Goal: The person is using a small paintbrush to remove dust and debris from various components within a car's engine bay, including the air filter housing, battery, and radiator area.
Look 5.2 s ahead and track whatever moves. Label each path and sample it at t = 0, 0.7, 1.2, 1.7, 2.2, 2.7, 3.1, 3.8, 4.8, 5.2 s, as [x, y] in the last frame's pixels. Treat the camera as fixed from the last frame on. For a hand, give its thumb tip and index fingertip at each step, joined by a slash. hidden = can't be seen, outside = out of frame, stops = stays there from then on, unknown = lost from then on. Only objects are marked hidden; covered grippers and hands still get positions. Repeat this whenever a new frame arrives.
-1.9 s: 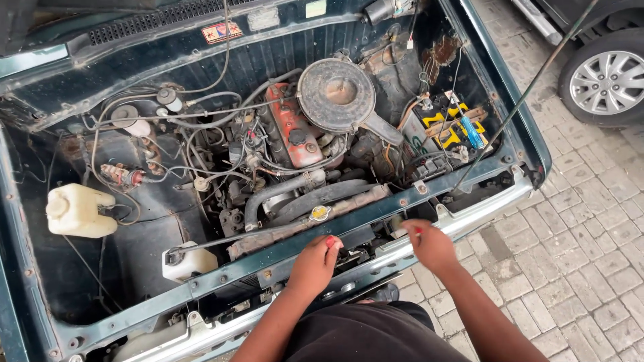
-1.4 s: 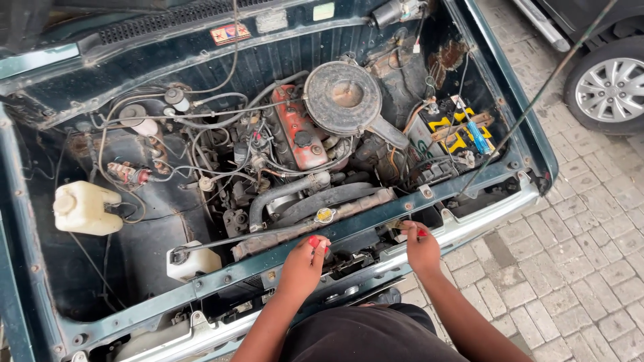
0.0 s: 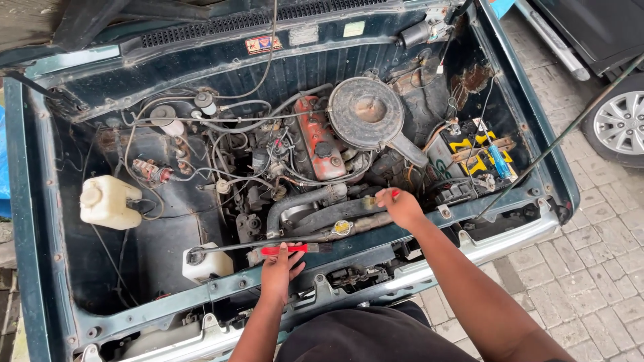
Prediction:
red-handled paintbrush with pale bristles: [382, 199] [383, 200] [366, 199] [327, 209] [312, 217] [305, 214] [310, 220] [382, 227] [450, 228] [460, 239]
right hand: [390, 193]/[382, 197] [379, 195]/[377, 201] [363, 199]/[363, 208] [328, 199]/[330, 211] [312, 205]/[313, 209] [303, 213]/[303, 219] [312, 212]/[315, 216] [391, 228]/[383, 237] [457, 232]/[446, 226] [469, 239]/[453, 239]

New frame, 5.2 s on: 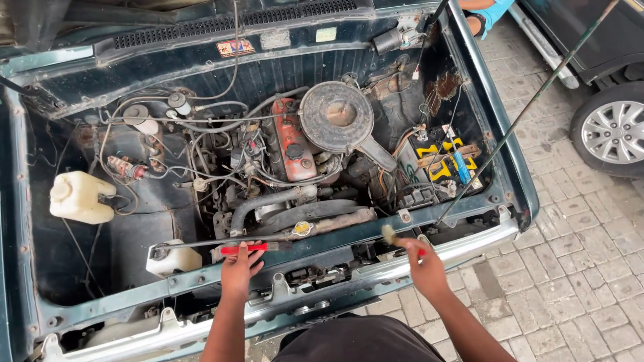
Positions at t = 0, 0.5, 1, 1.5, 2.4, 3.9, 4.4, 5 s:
red-handled paintbrush with pale bristles: [404, 243] [421, 230] [396, 282] [335, 271] [315, 241] [237, 199] [279, 189] [308, 165]
red-handled paintbrush with dark bristles: [254, 247] [254, 251] [257, 252] [252, 251] [243, 256] [210, 239] [204, 237] [204, 235]
left hand: [242, 244]/[253, 246] [243, 249]/[254, 247] [248, 247]/[255, 249] [241, 247]/[252, 252] [228, 253]/[242, 250] [223, 248]/[223, 235] stops
right hand: [411, 244]/[399, 243] [428, 234]/[416, 238] [403, 263]/[391, 280] [345, 261]/[332, 267] [325, 240]/[312, 239] [238, 202]/[239, 203] [282, 191]/[284, 191] [314, 161]/[312, 162]

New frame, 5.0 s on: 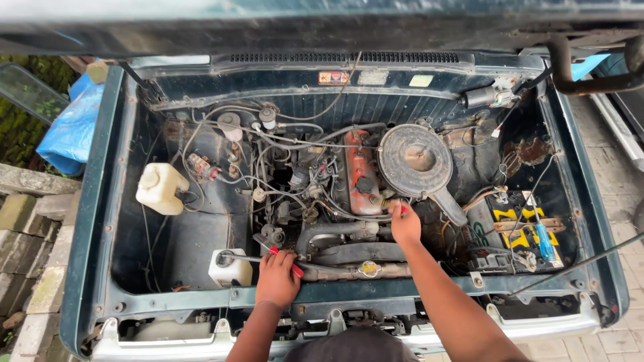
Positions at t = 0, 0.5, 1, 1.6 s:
red-handled paintbrush with pale bristles: [389, 205] [388, 202] [370, 192] [378, 194]
right hand: [398, 203]/[393, 203] [397, 195]/[385, 197] [370, 196]/[366, 196] [384, 186]/[375, 188]

